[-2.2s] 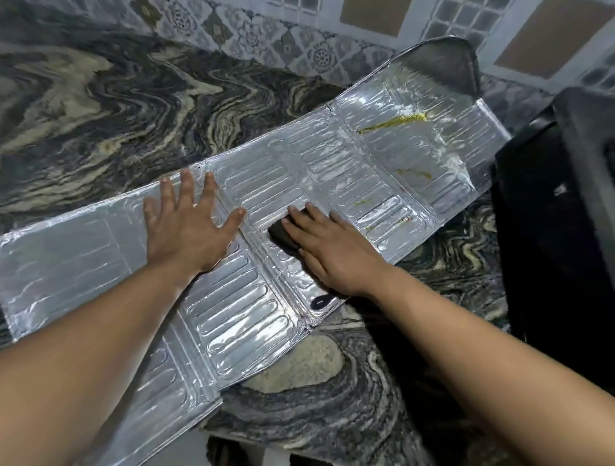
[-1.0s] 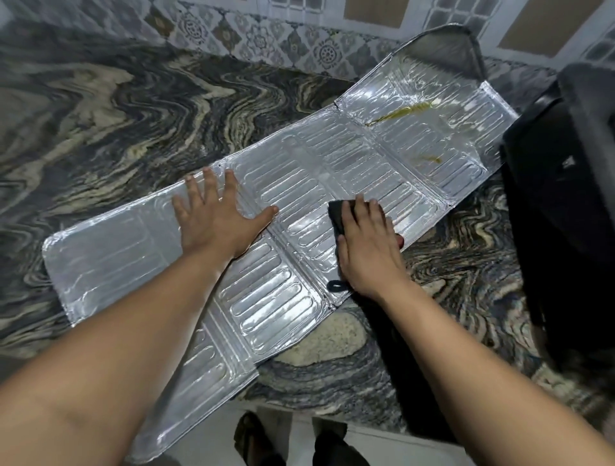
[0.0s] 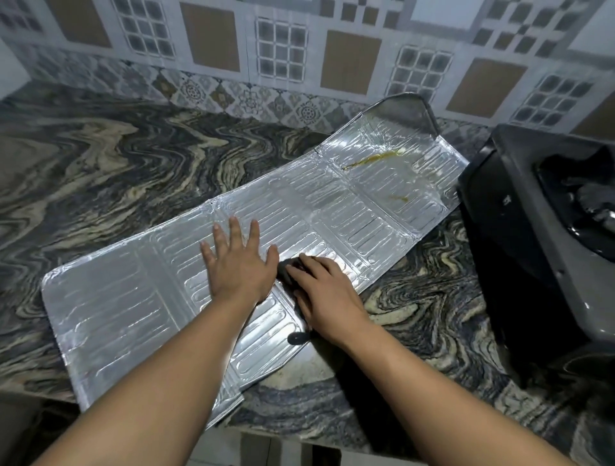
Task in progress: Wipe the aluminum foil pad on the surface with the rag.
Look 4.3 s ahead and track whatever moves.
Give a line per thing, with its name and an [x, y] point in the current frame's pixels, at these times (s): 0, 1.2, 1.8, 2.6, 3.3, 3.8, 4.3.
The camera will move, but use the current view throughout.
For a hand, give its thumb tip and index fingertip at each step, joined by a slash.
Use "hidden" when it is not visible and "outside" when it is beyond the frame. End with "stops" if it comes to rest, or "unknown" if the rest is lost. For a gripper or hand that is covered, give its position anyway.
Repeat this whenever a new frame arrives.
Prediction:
dark gray rag: [291, 276] [361, 208] [373, 194] [354, 161] [345, 153] [392, 165] [349, 171]
left hand: [274, 243]/[252, 217] [277, 242]/[251, 219] [338, 216]/[324, 189] stops
right hand: [295, 292]/[287, 271] [367, 210]/[360, 190] [381, 197]/[374, 179] [357, 164]/[360, 144] [354, 155]/[342, 138] [398, 171]/[399, 151] [344, 154]/[337, 151]

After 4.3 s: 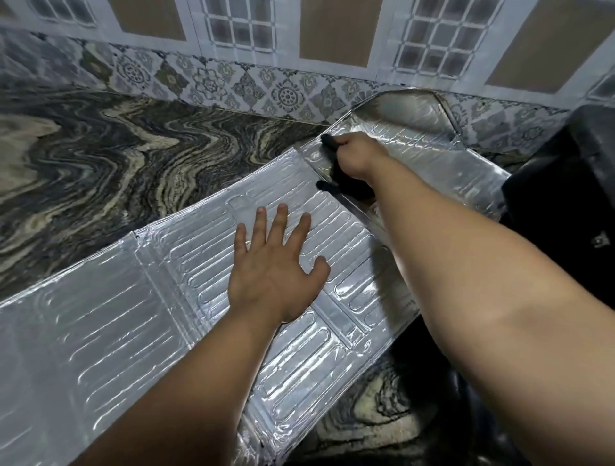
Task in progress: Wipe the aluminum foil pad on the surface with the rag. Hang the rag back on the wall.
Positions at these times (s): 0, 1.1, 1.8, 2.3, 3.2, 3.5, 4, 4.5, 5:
dark gray rag: [344, 177] [432, 167] [406, 233] [337, 307] [255, 440] hidden hidden [517, 228] outside
left hand: [321, 252]/[305, 206] [321, 252]/[305, 204] [321, 256]/[304, 211] [314, 249]/[303, 212] [265, 300]/[293, 299] [196, 293]/[256, 258] unknown
right hand: [336, 153]/[327, 148] [438, 181]/[438, 153] [416, 248]/[397, 216] [345, 331]/[334, 276] [265, 368]/[313, 273] [228, 406]/[299, 282] unknown

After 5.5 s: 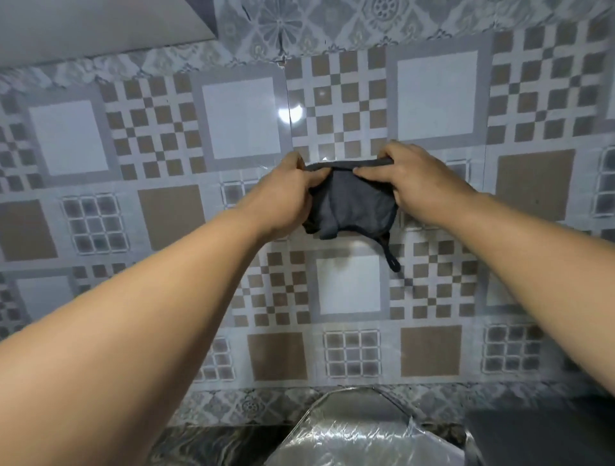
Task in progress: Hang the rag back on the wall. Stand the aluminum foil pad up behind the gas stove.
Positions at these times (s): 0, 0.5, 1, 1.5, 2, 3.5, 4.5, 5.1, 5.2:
dark gray rag: [351, 200] [340, 198] [340, 200] [335, 206] stops
ribbed aluminum foil pad: [356, 437] [356, 437] [356, 437] [356, 437] [356, 437] outside outside outside hidden
left hand: [316, 183]/[320, 171] [318, 197]/[319, 159] [316, 210]/[319, 170] [324, 231]/[311, 194] [205, 376]/[199, 317] outside outside unknown
right hand: [388, 178]/[358, 168] [368, 177]/[343, 153] [374, 191]/[343, 166] [361, 213]/[358, 189] [276, 348]/[283, 304] outside outside outside outside

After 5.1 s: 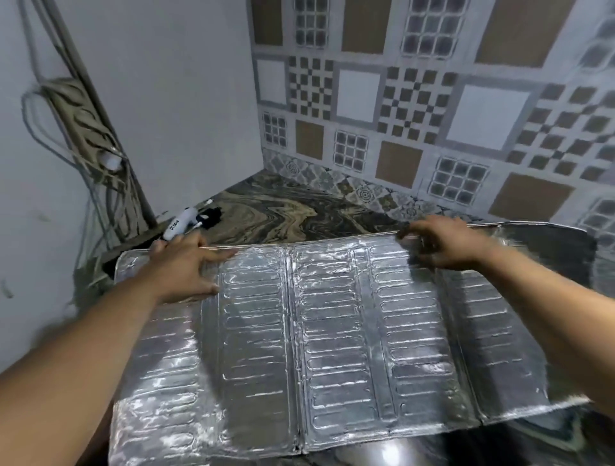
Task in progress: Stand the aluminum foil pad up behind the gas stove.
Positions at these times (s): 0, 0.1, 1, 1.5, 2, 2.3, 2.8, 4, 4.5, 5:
ribbed aluminum foil pad: [356, 336] [358, 329] [442, 203] [581, 194] outside outside outside outside outside outside
left hand: [226, 287]/[238, 248] [224, 277]/[237, 238] [272, 178]/[309, 138] [381, 190]/[426, 141] [449, 194]/[494, 152] [544, 191]/[601, 158] outside outside outside outside
right hand: [411, 264]/[397, 238] [413, 269]/[397, 230] [606, 170]/[560, 119] outside outside outside outside outside outside outside

